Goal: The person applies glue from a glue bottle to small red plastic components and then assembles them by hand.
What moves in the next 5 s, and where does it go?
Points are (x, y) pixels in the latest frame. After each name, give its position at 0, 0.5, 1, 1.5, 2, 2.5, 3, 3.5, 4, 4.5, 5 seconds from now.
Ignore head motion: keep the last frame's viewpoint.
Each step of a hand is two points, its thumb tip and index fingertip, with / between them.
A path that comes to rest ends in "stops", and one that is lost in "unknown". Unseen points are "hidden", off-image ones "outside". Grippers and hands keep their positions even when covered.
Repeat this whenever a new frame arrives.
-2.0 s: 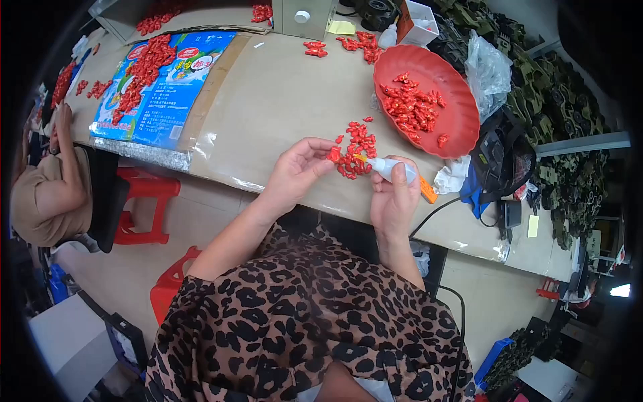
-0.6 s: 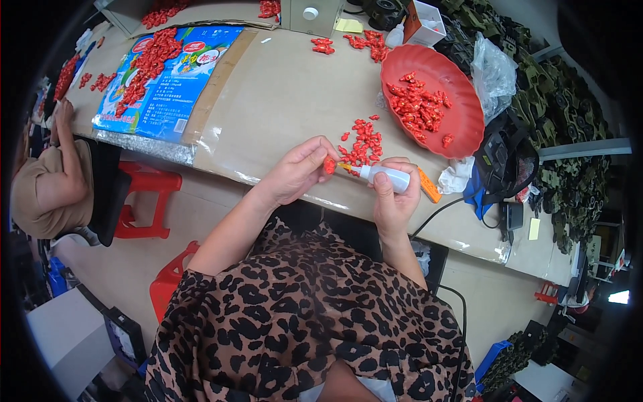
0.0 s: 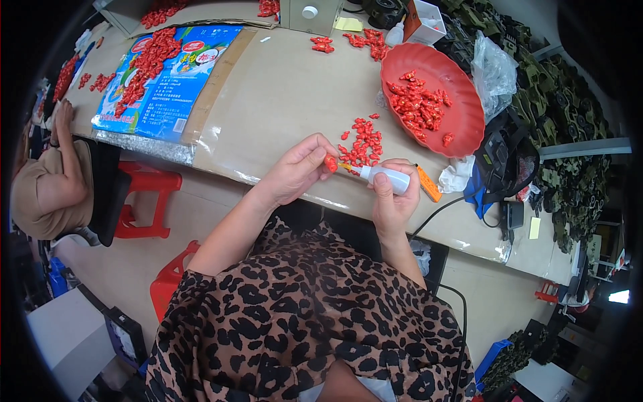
white glue bottle with yellow nozzle: (384, 178) (384, 179) (386, 179) (388, 174) (388, 174) (385, 178) (383, 179) (405, 168) (388, 183) (385, 176) (390, 195)
red plastic figure body: (329, 163) (331, 163) (333, 162) (334, 155) (333, 156) (332, 155) (332, 157) (333, 150) (330, 162) (338, 167) (353, 186)

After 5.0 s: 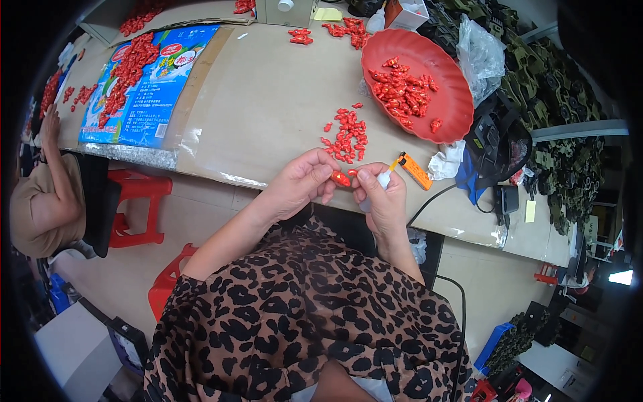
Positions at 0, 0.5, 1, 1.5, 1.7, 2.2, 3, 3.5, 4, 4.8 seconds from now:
small red plastic part: (353, 173) (349, 177) (343, 177) (343, 177) (341, 180) hidden hidden hidden hidden hidden
left hand: (330, 167)/(337, 171) (329, 168)/(335, 171) (333, 174)/(348, 165) (332, 172)/(347, 162) (331, 172)/(347, 163) (333, 177)/(346, 169) stops
right hand: (364, 173)/(361, 174) (358, 177)/(356, 179) (353, 173)/(352, 176) (351, 174)/(349, 175) (349, 176)/(348, 178) (346, 183)/(346, 183) stops

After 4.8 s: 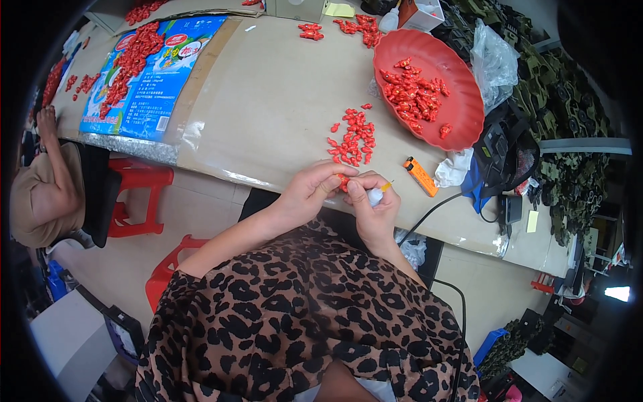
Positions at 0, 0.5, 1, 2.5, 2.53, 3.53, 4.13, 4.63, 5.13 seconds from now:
white glue bottle with yellow nozzle: (375, 196) (375, 196) (375, 196) (379, 196) (379, 197) (374, 185) stops

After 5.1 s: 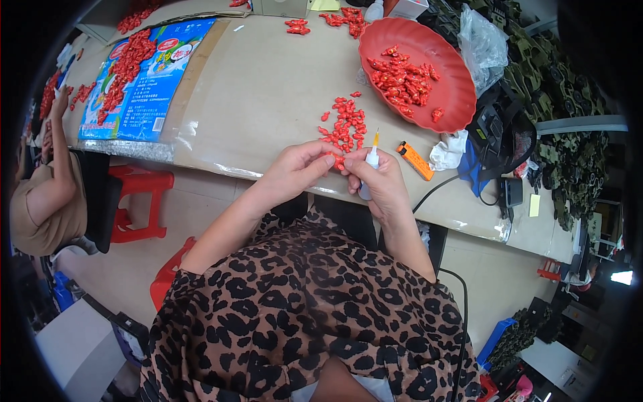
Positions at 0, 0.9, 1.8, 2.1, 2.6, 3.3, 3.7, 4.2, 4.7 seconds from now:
white glue bottle with yellow nozzle: (370, 168) (374, 171) (371, 171) (372, 173) (374, 154) (374, 148) (369, 155) stops
red plastic figure body: (338, 162) (338, 70) hidden hidden hidden hidden hidden hidden hidden
small red plastic part: (343, 169) (347, 69) hidden hidden hidden hidden hidden hidden hidden
red plastic figure body: hidden hidden hidden hidden (277, 68) (317, 135) stops
left hand: (335, 158)/(344, 161) (344, 79)/(344, 69) (251, 31)/(252, 25) (244, 9)/(240, 3) (285, 76)/(284, 67) (324, 144)/(317, 131) (324, 143)/(317, 133) unknown
right hand: (350, 161)/(349, 161) (376, 166)/(371, 155) (378, 167)/(371, 148) (379, 165)/(371, 144) (371, 159)/(378, 143) (372, 148)/(380, 138) (359, 160)/(375, 147) stops

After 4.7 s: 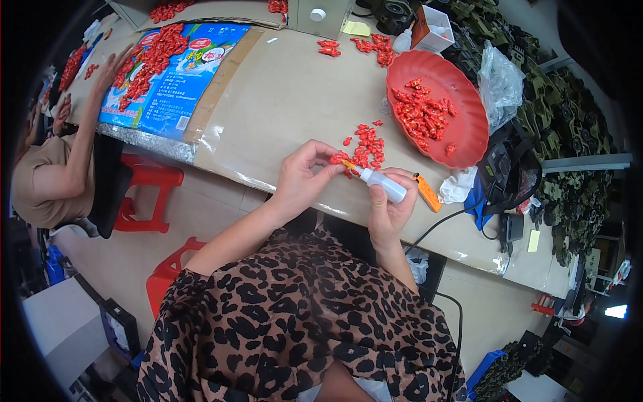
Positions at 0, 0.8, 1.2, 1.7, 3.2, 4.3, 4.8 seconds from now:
left hand: (342, 168)/(337, 155) (343, 166)/(337, 156) (342, 165)/(336, 154) (340, 164)/(340, 149) (323, 145)/(334, 164) (326, 156)/(336, 148) (325, 156)/(334, 147)

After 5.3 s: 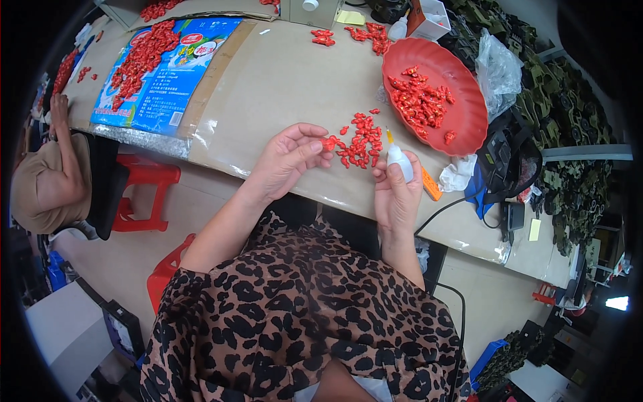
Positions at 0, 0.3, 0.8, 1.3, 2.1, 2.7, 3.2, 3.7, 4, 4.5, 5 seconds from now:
white glue bottle with yellow nozzle: (398, 162) (403, 171) (392, 174) (390, 170) (391, 191) (385, 192) (384, 188) (379, 201) (380, 197) stops
red plastic figure body: (329, 144) (319, 142) (315, 147) (326, 156) (342, 175) (345, 179) stops
small red plastic part: hidden hidden hidden hidden (357, 179) (351, 184) stops
left hand: (317, 143)/(325, 136) (305, 136)/(318, 135) (303, 135)/(316, 139) (314, 140)/(332, 148) (335, 155)/(350, 169) (337, 161)/(351, 173) (337, 164)/(353, 169) (341, 178)/(355, 172) stops
right hand: (396, 165)/(402, 154) (392, 175)/(409, 158) (376, 169)/(385, 164) (375, 165)/(383, 161) (363, 184)/(366, 183) (355, 187)/(359, 186) (354, 182)/(359, 178) (356, 187)/(362, 181) (353, 190)/(358, 186) stops

